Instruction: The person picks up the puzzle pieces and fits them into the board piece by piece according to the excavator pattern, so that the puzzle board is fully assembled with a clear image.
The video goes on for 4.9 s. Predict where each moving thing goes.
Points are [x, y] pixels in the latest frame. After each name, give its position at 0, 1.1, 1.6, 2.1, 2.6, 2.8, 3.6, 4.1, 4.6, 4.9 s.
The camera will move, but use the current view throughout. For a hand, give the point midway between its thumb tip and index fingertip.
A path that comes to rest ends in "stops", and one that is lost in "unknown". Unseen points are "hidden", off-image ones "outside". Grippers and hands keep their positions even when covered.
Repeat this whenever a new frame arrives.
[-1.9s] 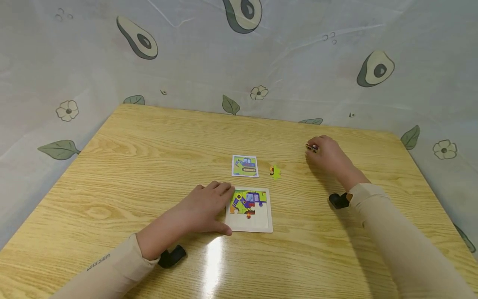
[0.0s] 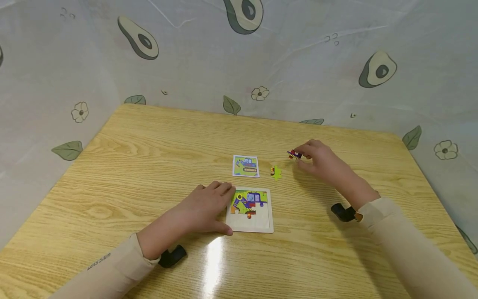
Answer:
purple and red puzzle piece: [295, 154] [261, 207] stops
right hand: [300, 157] [269, 210] [267, 211] [266, 212] [267, 212] stops

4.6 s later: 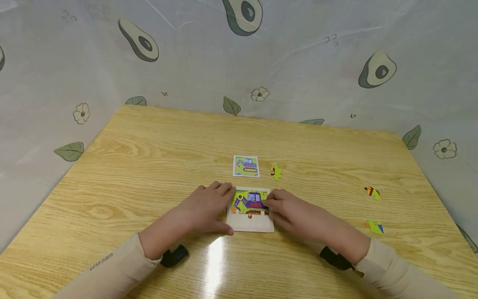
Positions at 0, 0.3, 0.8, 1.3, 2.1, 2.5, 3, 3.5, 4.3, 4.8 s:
green puzzle piece with blue corner: [375, 227] [375, 227] [375, 227] [372, 226] [369, 225] [367, 226] [363, 224] [361, 223] [346, 211] [298, 214]
right hand: [271, 209] [271, 211] [279, 213] [341, 221] [375, 227] [369, 228] [366, 227] [365, 226] [352, 215] [303, 215]

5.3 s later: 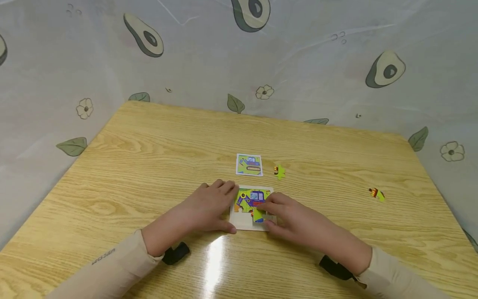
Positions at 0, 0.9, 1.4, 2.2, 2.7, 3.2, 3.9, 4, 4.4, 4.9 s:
green puzzle piece with blue corner: [259, 217] [239, 218] stops
right hand: [264, 217] [247, 218] [248, 221] [247, 219] [280, 175] [289, 175] [291, 179] stops

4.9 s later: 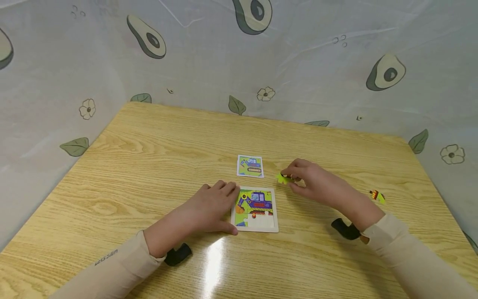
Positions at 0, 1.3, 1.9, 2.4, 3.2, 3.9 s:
green puzzle edge piece with track pattern: [284, 179] [254, 218] stops
right hand: [289, 181] [263, 220] [260, 223] [259, 224] [258, 223] [327, 198]

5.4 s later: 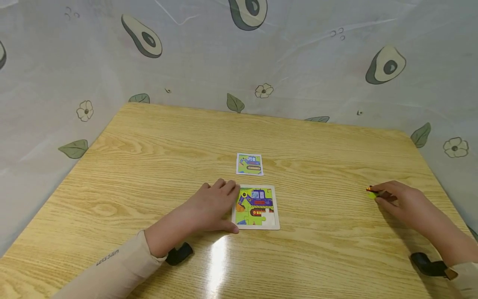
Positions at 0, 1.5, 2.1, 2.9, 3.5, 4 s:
green puzzle corner piece with red track end: [373, 193] [342, 193] [290, 212] [266, 217] stops
right hand: [377, 196] [349, 198] [295, 216] [273, 220] [274, 223] [274, 209]

